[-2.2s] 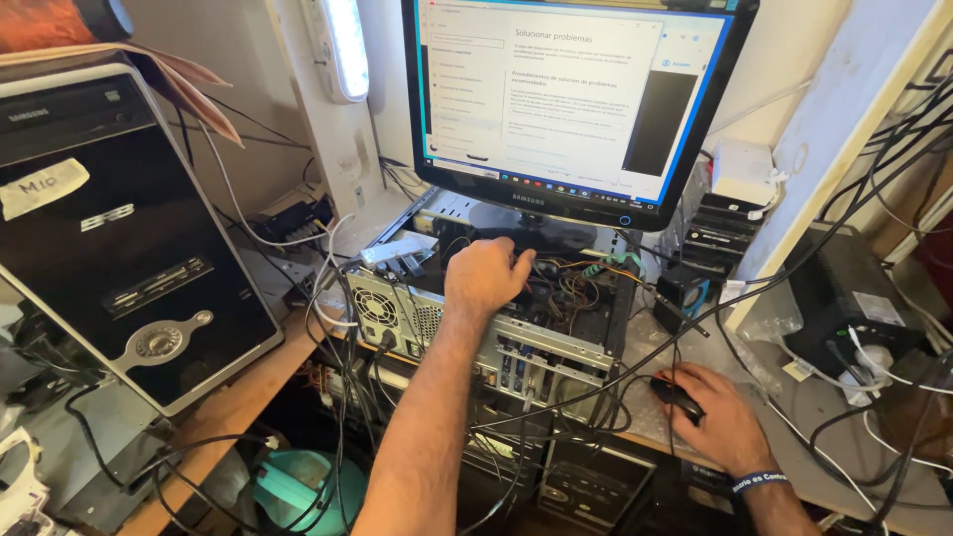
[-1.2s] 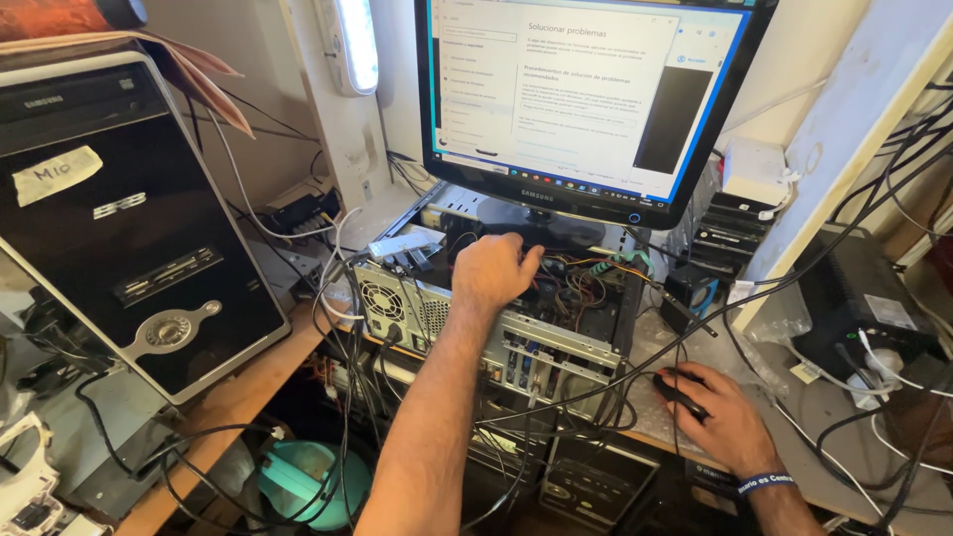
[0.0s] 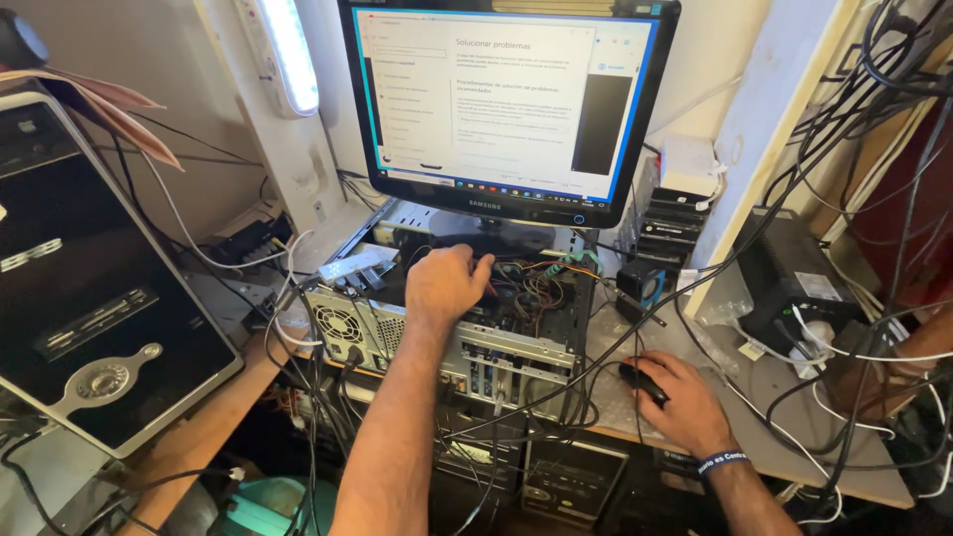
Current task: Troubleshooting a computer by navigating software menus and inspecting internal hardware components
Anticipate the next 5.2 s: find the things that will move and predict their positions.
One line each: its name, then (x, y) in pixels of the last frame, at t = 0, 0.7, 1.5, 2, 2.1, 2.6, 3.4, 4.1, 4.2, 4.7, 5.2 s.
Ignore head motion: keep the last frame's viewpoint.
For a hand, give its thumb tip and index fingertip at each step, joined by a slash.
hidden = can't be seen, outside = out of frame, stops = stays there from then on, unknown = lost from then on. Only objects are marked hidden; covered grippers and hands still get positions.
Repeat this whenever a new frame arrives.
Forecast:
right hand: (641, 391)/(633, 362) (650, 383)/(645, 349) (639, 401)/(619, 376) (636, 405)/(617, 379) (636, 405)/(617, 379) (642, 392)/(631, 361) (641, 387)/(636, 357) (640, 388)/(635, 355) (642, 389)/(634, 357) (640, 386)/(636, 352) (641, 390)/(640, 360)

